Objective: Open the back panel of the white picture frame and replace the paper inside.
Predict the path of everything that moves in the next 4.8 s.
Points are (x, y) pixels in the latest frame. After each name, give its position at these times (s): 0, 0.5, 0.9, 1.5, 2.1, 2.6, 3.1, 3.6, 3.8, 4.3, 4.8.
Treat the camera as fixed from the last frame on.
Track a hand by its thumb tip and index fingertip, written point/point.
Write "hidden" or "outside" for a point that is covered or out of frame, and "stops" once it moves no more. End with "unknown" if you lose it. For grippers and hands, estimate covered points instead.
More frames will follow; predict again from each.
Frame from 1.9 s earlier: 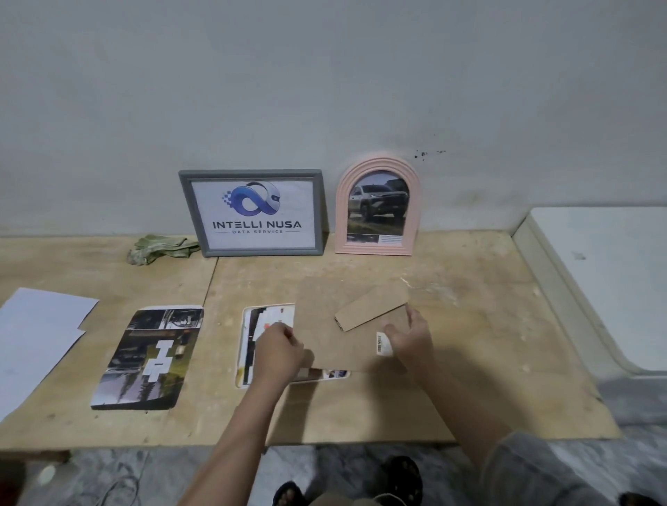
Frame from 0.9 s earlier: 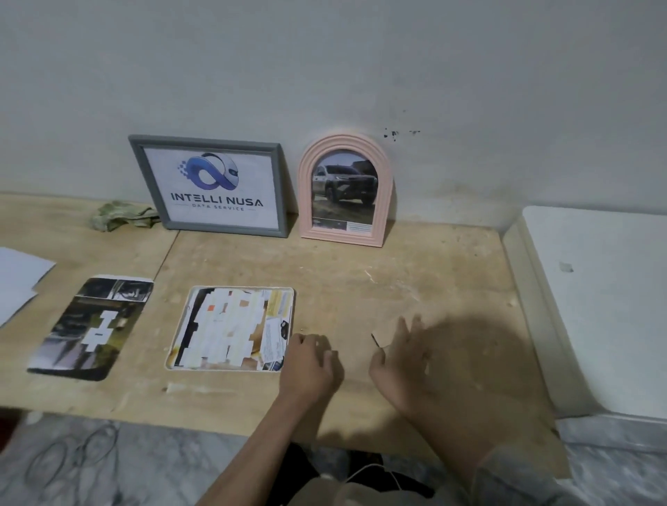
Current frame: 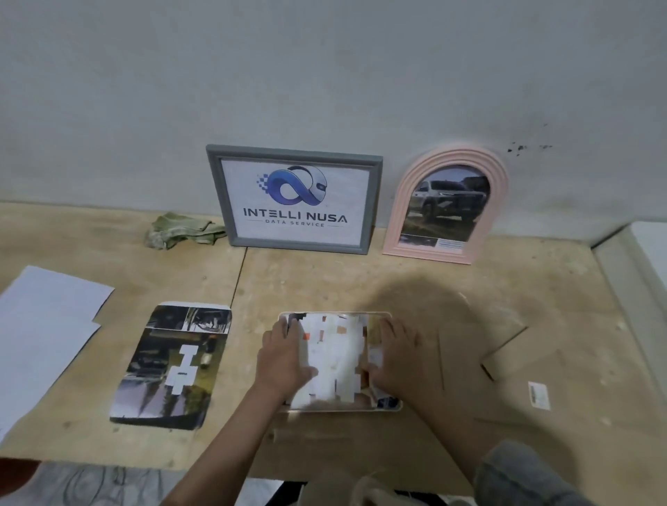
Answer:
white and yellow printed paper: (336, 360) (334, 360) (335, 351) (222, 352) (24, 362) stops
dark car brochure paper: (175, 365) (175, 365) (175, 365) (175, 365) (175, 365) (175, 365) (180, 370) (187, 373) (193, 361) (316, 353) (337, 366)
left hand: (318, 366)/(295, 317) (319, 366)/(289, 316) (300, 346)/(282, 345) (159, 394)/(148, 403) outside outside (126, 396)/(113, 415) (128, 412)/(124, 416) (116, 393)/(113, 392) (257, 351)/(248, 337) (308, 390)/(294, 333)
right hand: (358, 359)/(379, 314) (375, 353)/(390, 333) (391, 345)/(387, 348) (267, 315)/(259, 304) (23, 325)/(30, 299) (61, 329)/(69, 304) (177, 325)/(182, 308) (190, 319)/(196, 297) (218, 305)/(211, 295) (359, 343)/(353, 322) (364, 374)/(376, 335)

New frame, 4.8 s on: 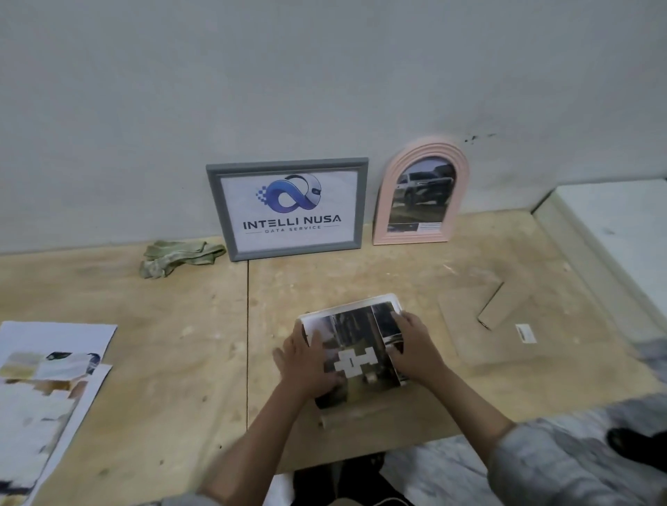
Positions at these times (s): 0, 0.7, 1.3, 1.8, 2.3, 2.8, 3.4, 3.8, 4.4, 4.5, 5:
brown cardboard back panel: (492, 321) (492, 321) (492, 321) (494, 327) (486, 324) (392, 336) (364, 346) stops
dark car brochure paper: (354, 355) (351, 352) (337, 348) (306, 348) (306, 348) (306, 348) hidden hidden hidden hidden hidden
left hand: (344, 373)/(317, 327) (340, 387)/(317, 327) (393, 342)/(371, 325) (479, 331)/(464, 328) (465, 327)/(442, 321) (367, 344)/(348, 356) (340, 366)/(321, 354) (347, 369)/(312, 336) (335, 397)/(328, 322) stops
right hand: (389, 347)/(391, 312) (386, 364)/(381, 323) (440, 344)/(431, 325) (531, 338)/(540, 333) (524, 309)/(531, 306) (433, 328)/(437, 307) (392, 345)/(405, 317) (399, 348)/(407, 302) (424, 369)/(412, 301) (421, 366)/(413, 302) (420, 362)/(409, 308)

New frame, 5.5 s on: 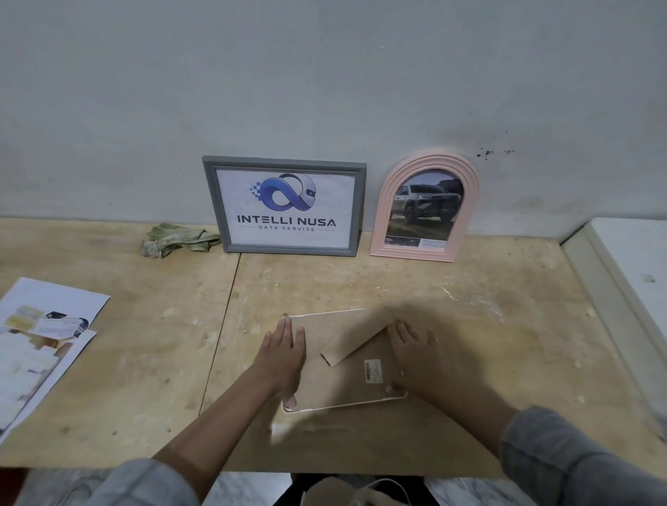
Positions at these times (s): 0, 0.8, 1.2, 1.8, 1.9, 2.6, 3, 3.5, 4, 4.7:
brown cardboard back panel: (341, 359) (341, 359) (341, 359) (342, 360) (343, 360) (341, 359) (338, 362) (313, 323) hidden hidden
white picture frame: (342, 359) (342, 359) (342, 359) (342, 359) (342, 359) (340, 361) (338, 363) (312, 333) (306, 267) (165, 306)
dark car brochure paper: hidden hidden hidden hidden hidden hidden hidden hidden (310, 256) (204, 302)
left hand: (294, 402)/(297, 322) (293, 393)/(300, 318) (289, 391)/(325, 315) (295, 367)/(327, 314) (292, 373)/(327, 314) (288, 388)/(287, 349) (289, 364)/(291, 379) (262, 321)/(260, 326) (238, 308)/(248, 320) (135, 350)/(137, 351)
right hand: (386, 383)/(392, 315) (396, 375)/(381, 325) (390, 368)/(352, 310) (379, 347)/(373, 341) (374, 328)/(371, 333) (384, 358)/(392, 315) (368, 370)/(390, 352) (351, 356)/(344, 344) (372, 273)/(364, 278) (235, 288)/(229, 302)

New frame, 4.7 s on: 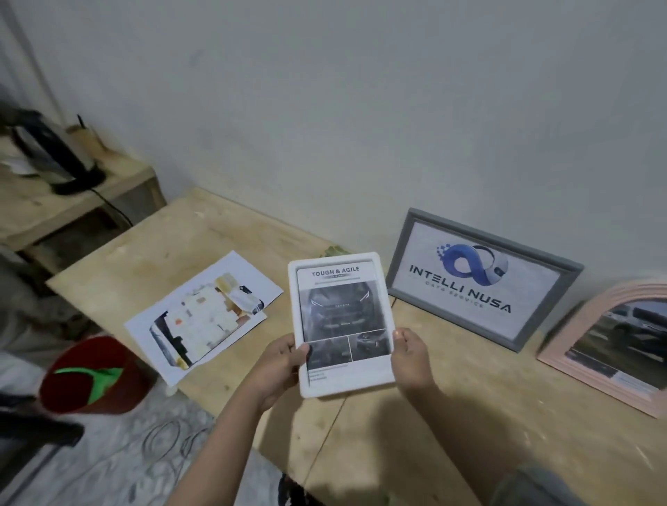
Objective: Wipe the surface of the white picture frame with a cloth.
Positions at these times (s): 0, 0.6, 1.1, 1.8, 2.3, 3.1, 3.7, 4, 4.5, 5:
white picture frame: (343, 324) (276, 262) (280, 261) (357, 312) (401, 320) (420, 320) (405, 316) (431, 334) (423, 324) (417, 323)
dark car brochure paper: (343, 324) (275, 260) (279, 260) (357, 312) (402, 321) (420, 320) (406, 317) (432, 335) (424, 325) (417, 323)
green cloth: (335, 250) (344, 262) (342, 238) (377, 286) (407, 376) (433, 329) (429, 371) (430, 262) (381, 369) (414, 286)
left hand: (310, 352)/(314, 355) (243, 274)/(252, 278) (243, 268)/(258, 268) (305, 317)/(301, 338) (337, 325)/(345, 349) (355, 310)/(359, 332) (343, 312)/(358, 339) (364, 316)/(374, 343) (357, 305)/(368, 332) (349, 300)/(356, 329)
right hand: (397, 333)/(385, 343) (342, 268)/(343, 254) (349, 245)/(343, 228) (424, 313)/(398, 278) (471, 418)/(436, 382) (487, 362)/(462, 329) (468, 387)/(456, 387) (507, 307)/(469, 257) (450, 418)/(401, 369) (492, 323)/(449, 282)

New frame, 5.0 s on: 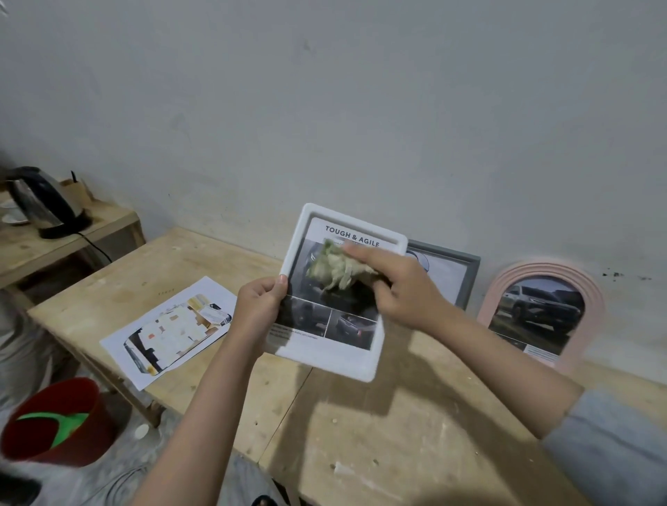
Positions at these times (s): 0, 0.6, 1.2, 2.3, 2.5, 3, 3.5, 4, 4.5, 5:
white picture frame: (337, 292) (338, 289) (354, 293) (357, 286) (354, 298) (374, 307) (334, 287) (325, 281) (299, 263) (319, 267)
dark car brochure paper: (337, 292) (338, 289) (353, 294) (357, 286) (354, 298) (372, 308) (334, 287) (325, 281) (300, 263) (320, 267)
green cloth: (336, 267) (315, 345) (341, 253) (330, 353) (354, 246) (333, 230) (371, 233) (362, 271) (361, 324) (369, 296)
left hand: (283, 276)/(291, 300) (286, 281)/(299, 297) (304, 280)/(315, 285) (296, 280)/(308, 298) (302, 279)/(315, 293) (316, 288)/(317, 311) (278, 284)/(282, 308) (268, 283)/(282, 302) (248, 270)/(261, 287) (288, 285)/(299, 298)
right hand: (379, 279)/(344, 249) (358, 352)/(318, 333) (390, 272)/(358, 234) (340, 341)/(323, 341) (389, 259)/(359, 230) (369, 249)/(338, 223) (410, 253)/(380, 217) (400, 302)/(370, 264) (397, 338)/(363, 310) (392, 335)/(376, 286)

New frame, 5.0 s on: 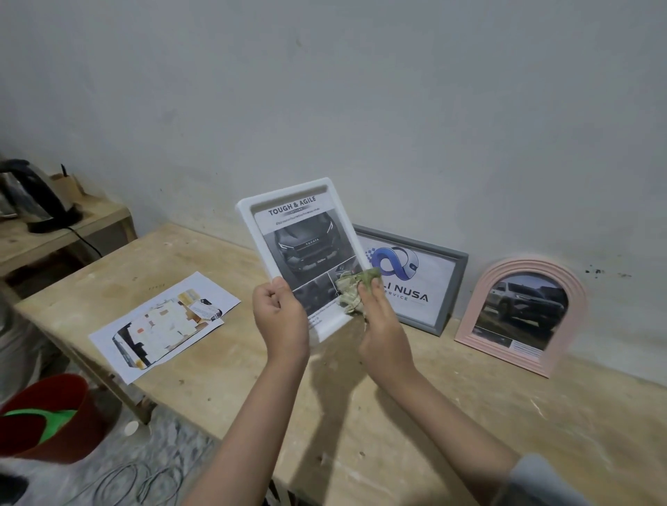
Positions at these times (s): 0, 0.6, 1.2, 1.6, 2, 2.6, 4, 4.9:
white picture frame: (305, 260) (300, 267) (367, 306) (348, 309) (318, 319) (244, 305) (278, 261) (644, 395)
dark car brochure paper: (306, 260) (300, 267) (364, 312) (350, 307) (317, 317) (244, 305) (278, 261) (644, 395)
green cloth: (356, 290) (324, 354) (329, 231) (299, 286) (276, 347) (262, 333) hidden hidden
left hand: (275, 277)/(285, 290) (270, 285)/(280, 299) (318, 300)/(323, 310) (295, 302)/(308, 311) (253, 312)/(289, 319) (212, 327)/(221, 321) (243, 261)/(253, 261) (572, 358)/(574, 363)
right hand: (378, 329)/(363, 280) (330, 344)/(316, 327) (361, 273)/(334, 230) (335, 319)/(304, 285) (302, 360)/(271, 343) (281, 333)/(258, 324) (313, 252)/(304, 257) outside

